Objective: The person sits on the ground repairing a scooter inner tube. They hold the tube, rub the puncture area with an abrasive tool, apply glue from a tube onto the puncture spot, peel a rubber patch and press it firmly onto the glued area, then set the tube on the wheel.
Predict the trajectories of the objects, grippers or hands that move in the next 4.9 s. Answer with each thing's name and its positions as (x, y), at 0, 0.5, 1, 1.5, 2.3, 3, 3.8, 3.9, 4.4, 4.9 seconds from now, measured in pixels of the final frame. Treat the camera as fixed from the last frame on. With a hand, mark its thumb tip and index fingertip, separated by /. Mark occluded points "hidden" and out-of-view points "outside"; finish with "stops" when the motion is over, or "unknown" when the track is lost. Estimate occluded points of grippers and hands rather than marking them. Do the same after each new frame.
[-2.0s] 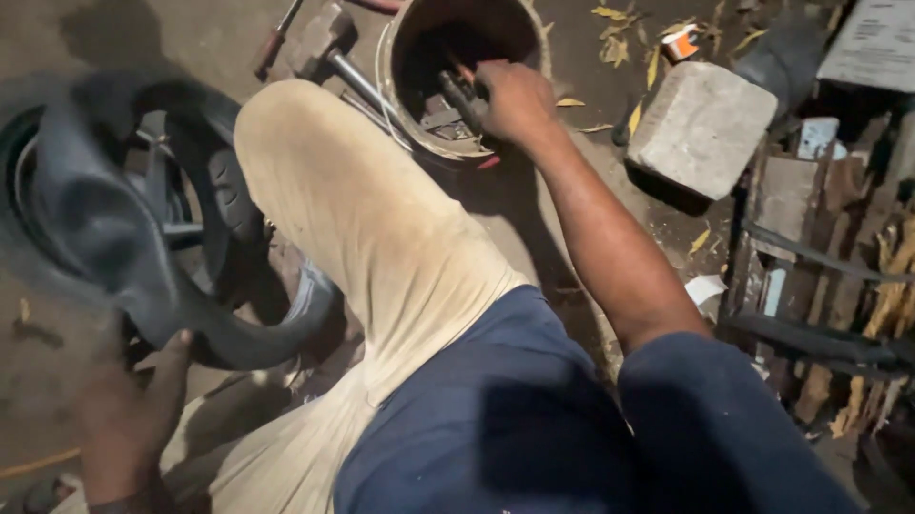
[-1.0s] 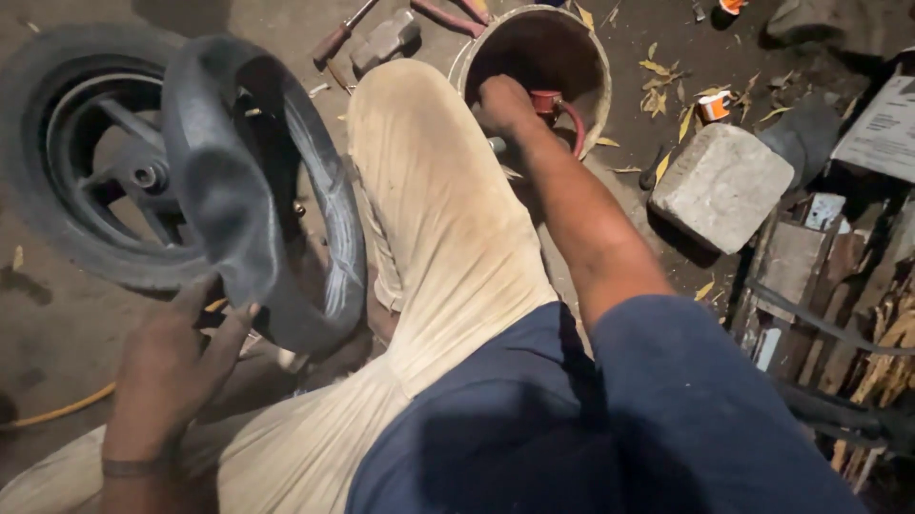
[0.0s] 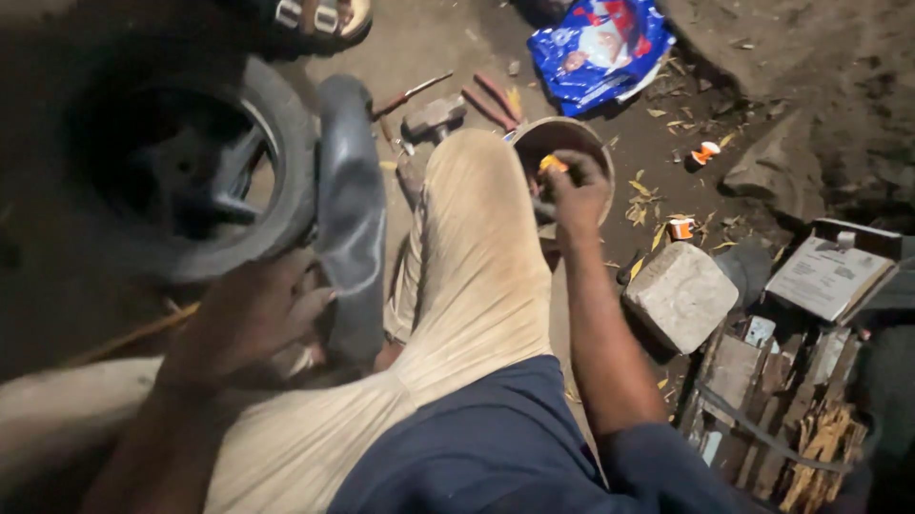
black rubber inner tube: (350, 221) (346, 256) (360, 222) (360, 222) (360, 222) (365, 231) (242, 257) (248, 255) (312, 229) (336, 217)
small yellow glue tube: (552, 166) (377, 203) (304, 238) (298, 251) (450, 207) hidden hidden hidden hidden hidden
wooden block with sandpaper: hidden hidden hidden hidden hidden hidden hidden hidden (559, 131) (321, 153)
left hand: (335, 292)/(326, 264) (304, 262)/(300, 228) (276, 258)/(271, 226) (268, 253)/(257, 247) (236, 248)/(223, 261) (364, 245)/(355, 235) (221, 286)/(219, 291) (234, 278)/(228, 291) (306, 242)/(291, 255) (297, 187)/(264, 151)
right hand: (548, 161)/(554, 148) (384, 209)/(377, 190) (323, 238)/(315, 226) (303, 262)/(302, 244) (443, 216)/(450, 201) (494, 176)/(500, 169) (412, 204)/(427, 183) (418, 207)/(432, 186) (585, 136)/(556, 111) (323, 153)/(334, 122)

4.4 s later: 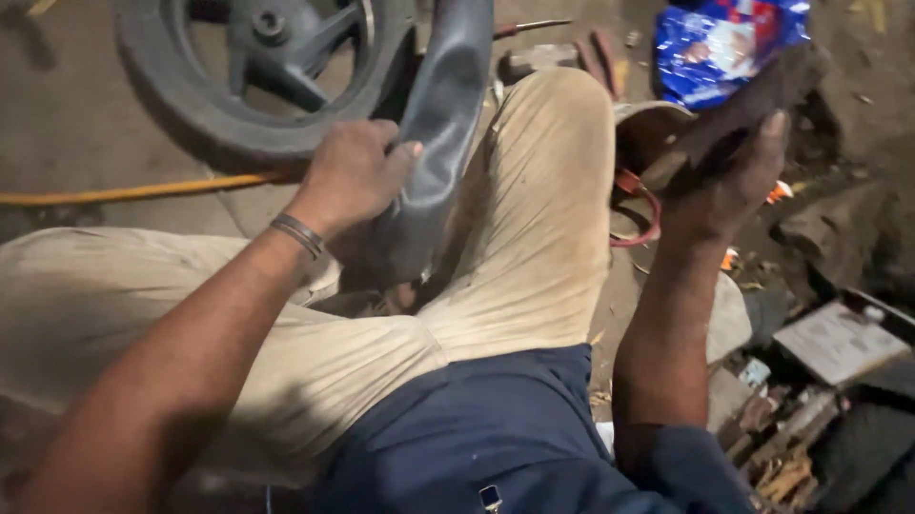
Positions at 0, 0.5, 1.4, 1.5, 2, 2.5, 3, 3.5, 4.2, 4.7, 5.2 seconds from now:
black rubber inner tube: (436, 136) (513, 129) stops
wooden block with sandpaper: (743, 114) (494, 53) (410, 97) (399, 89) (363, 127) (397, 160) (413, 169) (452, 114) (462, 116) (465, 95) (482, 101)
left hand: (417, 148)/(391, 157) (465, 82)/(448, 28) (392, 84)/(383, 95) (372, 70)/(373, 82) (325, 15)/(322, 38) (382, 65)/(367, 76) (411, 100)/(367, 103) (430, 154)/(437, 61) (419, 186)/(444, 75) (428, 187)/(438, 104) (466, 177)/(445, 120)
right hand: (779, 127)/(744, 92) (492, 54)/(507, 24) (404, 105)/(418, 52) (388, 118)/(399, 66) (366, 165)/(374, 146) (410, 154)/(400, 131) (432, 163)/(392, 157) (473, 74)/(456, 62) (484, 76)/(467, 64) (452, 96)/(444, 68) (514, 83)/(475, 74)

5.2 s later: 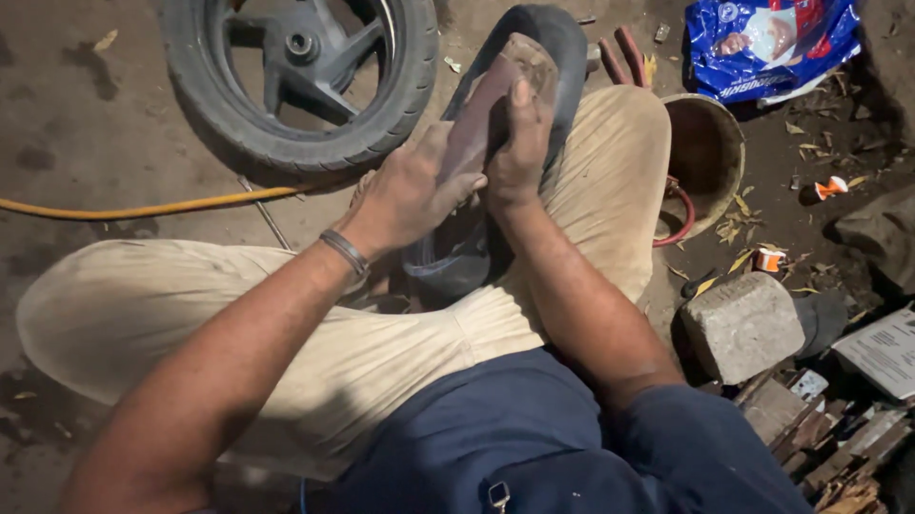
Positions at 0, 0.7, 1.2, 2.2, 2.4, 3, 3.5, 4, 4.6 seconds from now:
black rubber inner tube: (522, 150) (522, 150) (519, 157) (426, 145) (427, 152) (466, 155) (493, 159) (467, 159) (468, 151)
wooden block with sandpaper: (493, 107) (553, 122) (619, 183) (474, 183) (475, 183) (528, 98) (479, 159) (521, 95) (462, 159)
left hand: (478, 183)/(457, 127) (489, 181)/(480, 165) (505, 153)/(531, 106) (389, 173)/(392, 88) (417, 178)/(422, 159) (427, 186)/(427, 179) (443, 181)/(456, 165) (433, 172)/(435, 161) (428, 169)/(444, 153)
right hand: (525, 87)/(487, 80) (548, 123)/(621, 53) (653, 148)/(644, 124) (464, 149)/(467, 127) (476, 143)/(473, 128) (538, 44)/(555, 45) (475, 125)/(494, 81) (530, 63)/(545, 65) (467, 118)/(477, 89)

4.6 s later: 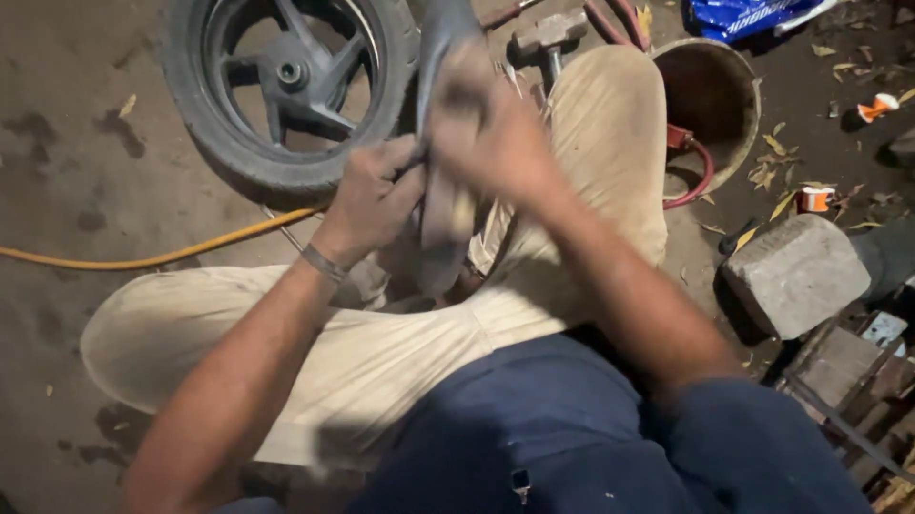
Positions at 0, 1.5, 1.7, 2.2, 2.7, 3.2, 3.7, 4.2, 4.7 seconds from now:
black rubber inner tube: (443, 143) (440, 156) (440, 140) (442, 149) (447, 154) (436, 136) (434, 145) (428, 136) (428, 130)
wooden block with sandpaper: (455, 150) (470, 129) (493, 118) (448, 163) (485, 85) (478, 141) (453, 151) (497, 86) (482, 145)
right hand: (451, 110)/(457, 80) (459, 84)/(476, 51) (475, 78)/(495, 46) (441, 128)/(450, 82) (484, 25)/(503, 16) (462, 86)/(480, 52) (444, 114)/(450, 92) (498, 69)/(498, 54) (468, 95)/(480, 63)

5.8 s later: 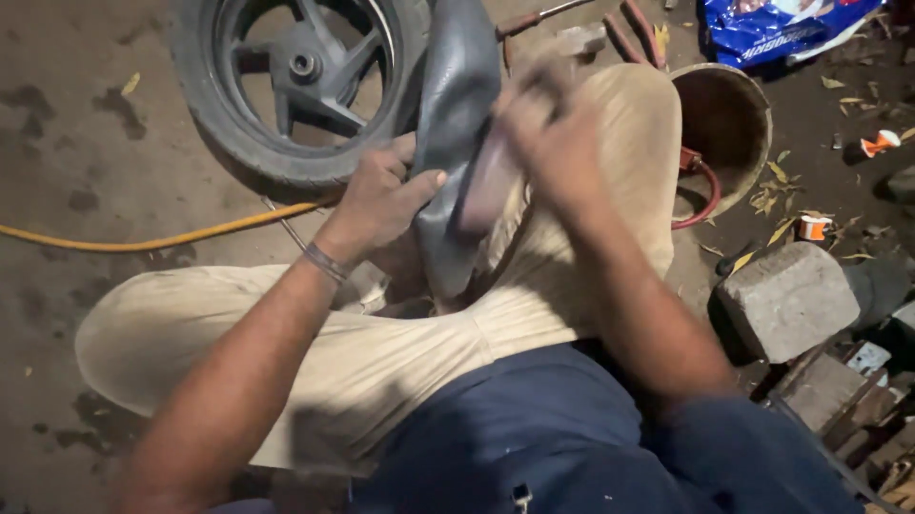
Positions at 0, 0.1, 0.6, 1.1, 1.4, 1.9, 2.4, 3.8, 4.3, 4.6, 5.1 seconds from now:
black rubber inner tube: (455, 143) (452, 149) (457, 154) (455, 145) (456, 147) (450, 148) (451, 144) (454, 123) (457, 164) (468, 162) (455, 153)
wooden block with sandpaper: (508, 150) (473, 163) (526, 85) (508, 155) (529, 95) (466, 197) (475, 165) (460, 199) (490, 109) (528, 119) (510, 92)
left hand: (440, 179)/(454, 149) (440, 183)/(455, 157) (441, 188)/(456, 149) (445, 189)/(464, 149) (441, 178)/(453, 141) (441, 175)/(452, 157) (440, 181)/(455, 164) (436, 178)/(438, 166) (439, 173)/(440, 157) (448, 198)/(452, 169) (433, 168)/(446, 140)
right hand: (504, 96)/(519, 69) (480, 121)/(497, 89) (532, 46)/(540, 35) (496, 99)/(510, 79) (534, 50)/(548, 42) (477, 135)/(487, 109) (478, 123)/(491, 92) (469, 125)/(485, 98) (484, 55)/(493, 47) (537, 79)/(554, 72) (516, 46)/(529, 33)

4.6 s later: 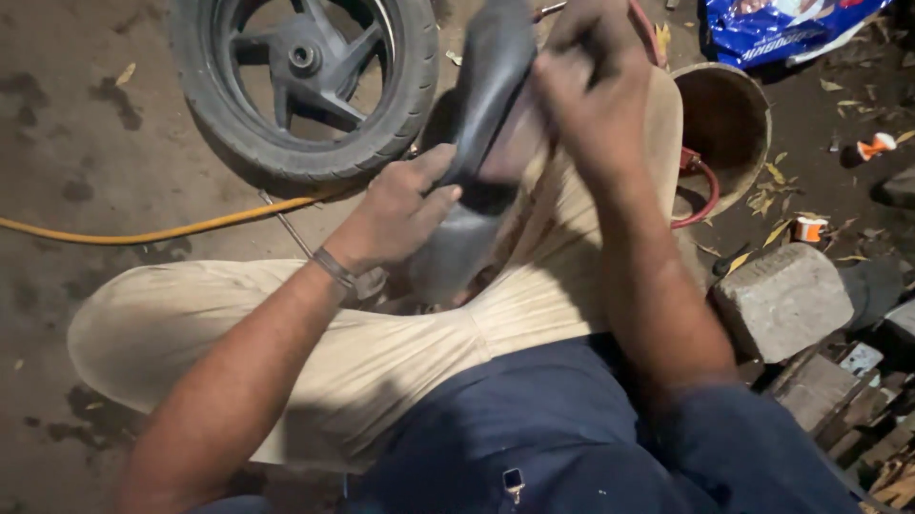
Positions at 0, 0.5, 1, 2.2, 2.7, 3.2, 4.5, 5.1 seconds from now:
black rubber inner tube: (472, 157) (460, 147) (454, 140) (449, 154) (450, 157) (446, 135) (445, 149) (456, 144)
wooden block with sandpaper: (532, 114) (515, 87) (486, 183) (487, 137) (519, 99) (464, 186) (481, 131) (457, 197)
left hand: (452, 193)/(455, 164) (437, 162)/(450, 134) (442, 171)/(460, 129) (443, 192)/(448, 182) (437, 176)/(434, 159) (430, 175)/(425, 162) (428, 172)/(429, 150) (429, 171)/(432, 149)
right hand: (542, 75)/(560, 67) (523, 40)/(535, 27) (487, 96)/(499, 64) (476, 86)/(491, 64) (522, 55)/(540, 36) (461, 137)/(466, 115) (479, 91)/(490, 76) (453, 132)/(464, 111)

